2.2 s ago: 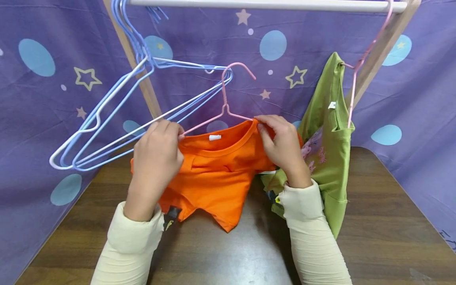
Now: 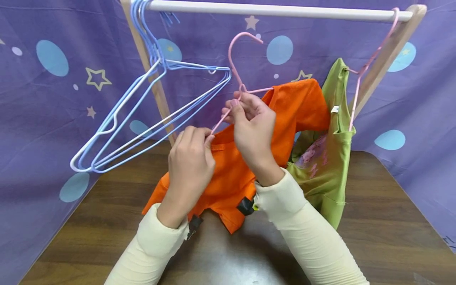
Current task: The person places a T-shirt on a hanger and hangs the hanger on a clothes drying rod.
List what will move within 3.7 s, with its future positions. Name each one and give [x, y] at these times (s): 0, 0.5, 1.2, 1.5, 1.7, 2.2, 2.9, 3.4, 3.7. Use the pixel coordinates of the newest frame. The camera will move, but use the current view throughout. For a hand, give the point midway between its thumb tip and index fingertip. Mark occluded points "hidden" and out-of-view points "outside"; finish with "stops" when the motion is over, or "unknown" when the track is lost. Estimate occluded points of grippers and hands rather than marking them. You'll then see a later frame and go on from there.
orange T-shirt: [234, 165] [242, 157] [264, 153] [274, 148] [282, 147] [298, 142] [307, 155] [311, 159] [310, 160]
pink wire hanger: [242, 92] [253, 74] [289, 33] [309, 28] [325, 29] [352, 43] [354, 62] [356, 68] [356, 69]
left hand: [206, 135] [207, 131] [136, 107] [133, 107] [135, 108] stops
right hand: [226, 98] [237, 81] [270, 44] [290, 38] [304, 38] [333, 50] [341, 68] [346, 84] [355, 84]

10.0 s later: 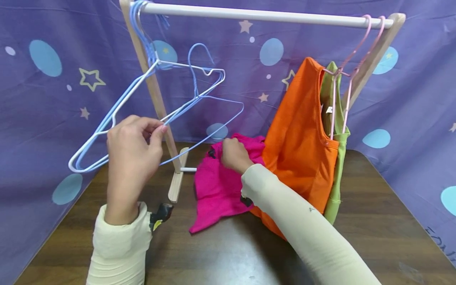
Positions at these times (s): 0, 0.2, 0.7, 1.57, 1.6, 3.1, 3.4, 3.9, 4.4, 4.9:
blue wire hanger: [197, 97] [194, 95] [198, 97] [199, 98] [199, 98] [198, 98] [197, 98] [197, 98] [197, 104] [204, 114]
left hand: [157, 127] [156, 127] [158, 128] [159, 128] [159, 128] [159, 127] [158, 128] [156, 129] [154, 134] [160, 139]
right hand: [220, 154] [221, 144] [248, 168] [227, 160] [227, 160] [228, 153] [233, 158] [241, 137] [245, 130] [245, 127]

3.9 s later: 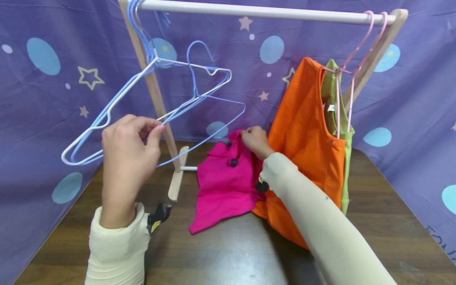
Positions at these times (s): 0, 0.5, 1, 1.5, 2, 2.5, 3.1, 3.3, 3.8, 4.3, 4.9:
blue wire hanger: [197, 97] [196, 102] [203, 112] [194, 96] [190, 100] [188, 108] [196, 109] [199, 107] stops
left hand: [155, 127] [153, 133] [160, 138] [158, 131] [151, 135] [147, 141] [156, 140] [160, 138] stops
right hand: [241, 136] [245, 128] [245, 125] [238, 127] [238, 121] [241, 120] [236, 121] [233, 124] [222, 133] [210, 135] [232, 107]

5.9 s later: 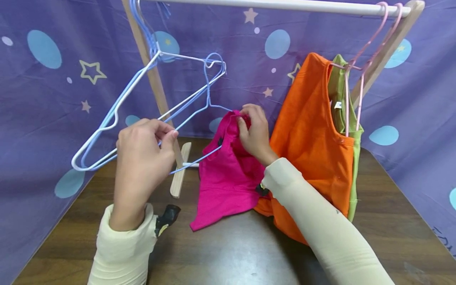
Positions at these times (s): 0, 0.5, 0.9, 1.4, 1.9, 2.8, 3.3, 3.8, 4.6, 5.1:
blue wire hanger: [209, 105] [212, 110] [218, 110] [223, 111] [232, 112] [244, 116] [253, 111] [261, 108] [273, 106] [270, 107]
magenta T-shirt: [230, 172] [231, 172] [231, 172] [231, 172] [231, 172] [234, 173] [238, 173] [239, 171] [229, 165] [221, 159]
left hand: [166, 134] [170, 134] [177, 135] [184, 136] [193, 135] [221, 143] [218, 171] [226, 172] [213, 149] [192, 134]
right hand: [233, 116] [231, 118] [226, 114] [225, 113] [230, 113] [241, 117] [251, 113] [259, 110] [269, 110] [268, 113]

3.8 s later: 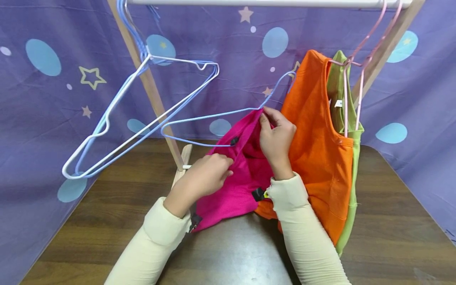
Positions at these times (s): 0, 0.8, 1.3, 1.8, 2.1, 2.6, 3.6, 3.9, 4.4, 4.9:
blue wire hanger: [259, 108] [270, 106] [268, 107] [259, 112] [254, 114] [251, 115] [257, 111] stops
magenta T-shirt: [237, 174] [226, 168] [217, 162] [211, 164] [209, 167] [210, 170] [213, 162] [219, 159] stops
left hand: [224, 175] [208, 152] [185, 138] [177, 135] [186, 140] [194, 136] [169, 127] [174, 125] [171, 119] [173, 127]
right hand: [256, 111] [267, 111] [266, 113] [260, 115] [256, 117] [252, 116] [256, 113] stops

